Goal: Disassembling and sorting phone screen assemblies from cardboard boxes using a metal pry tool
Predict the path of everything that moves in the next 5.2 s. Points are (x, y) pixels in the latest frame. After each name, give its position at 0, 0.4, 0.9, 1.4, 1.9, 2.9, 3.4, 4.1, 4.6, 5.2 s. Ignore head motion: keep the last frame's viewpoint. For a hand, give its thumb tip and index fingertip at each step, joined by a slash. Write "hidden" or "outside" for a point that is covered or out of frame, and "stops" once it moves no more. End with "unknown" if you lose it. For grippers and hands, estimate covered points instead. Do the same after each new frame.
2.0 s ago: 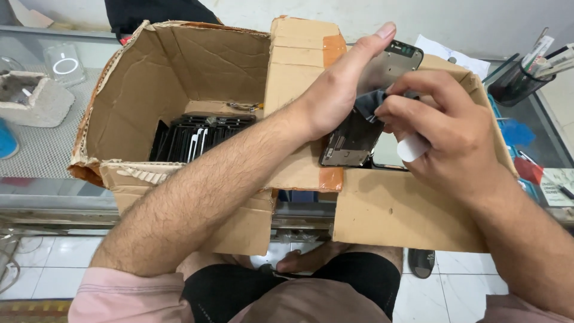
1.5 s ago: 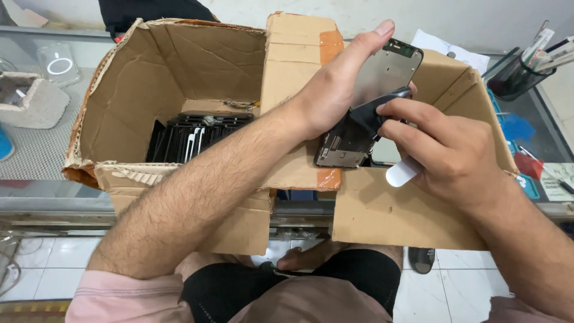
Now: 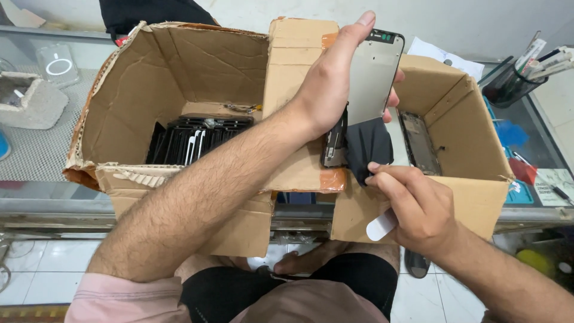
phone screen assembly with silver backplate: (367, 97) (366, 96) (365, 94) (361, 89) (357, 81) (359, 88) (356, 89) (366, 86) (410, 84) (411, 116)
black adhesive film sheet: (369, 148) (369, 157) (371, 162) (377, 167) (397, 189) (537, 122) (511, 134) hidden hidden hidden
flat metal pry tool: (384, 223) (386, 235) (389, 244) (400, 249) (437, 267) outside (563, 116) (488, 111) (490, 94) (463, 108)
left hand: (370, 17)/(399, 71) (369, 10)/(398, 62) (357, 2)/(400, 70) (347, 1)/(398, 56) outside/(391, 43) (369, 6)/(409, 49) (361, 10)/(405, 54) (353, 11)/(415, 49) (379, 55)/(376, 41) (406, 218)/(403, 202)
right hand: (387, 183)/(375, 176) (390, 196)/(377, 188) (389, 207)/(381, 199) (399, 210)/(392, 203) (430, 221)/(425, 217) (554, 116)/(558, 119) (516, 131)/(542, 130) (449, 95)/(441, 86) (436, 103)/(435, 107) (435, 121)/(437, 130)

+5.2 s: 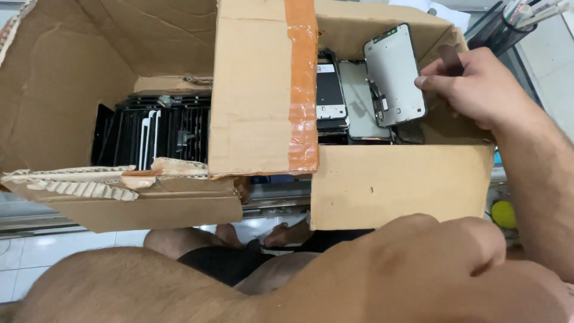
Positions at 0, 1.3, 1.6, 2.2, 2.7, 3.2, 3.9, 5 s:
phone screen assembly with silver backplate: (394, 75) (370, 95) stops
flat metal pry tool: (451, 62) hidden hidden hidden hidden (430, 164) (304, 246) hidden
left hand: (385, 206)/(381, 188) (183, 108)/(173, 121) (188, 109)/(174, 121) (71, 150)/(69, 139) (89, 153)/(85, 146) (90, 163)/(87, 161) (91, 160)/(93, 151) (152, 220)/(125, 211)
right hand: (419, 79)/(422, 90) (435, 97)/(435, 104) (467, 171)/(469, 172) unknown

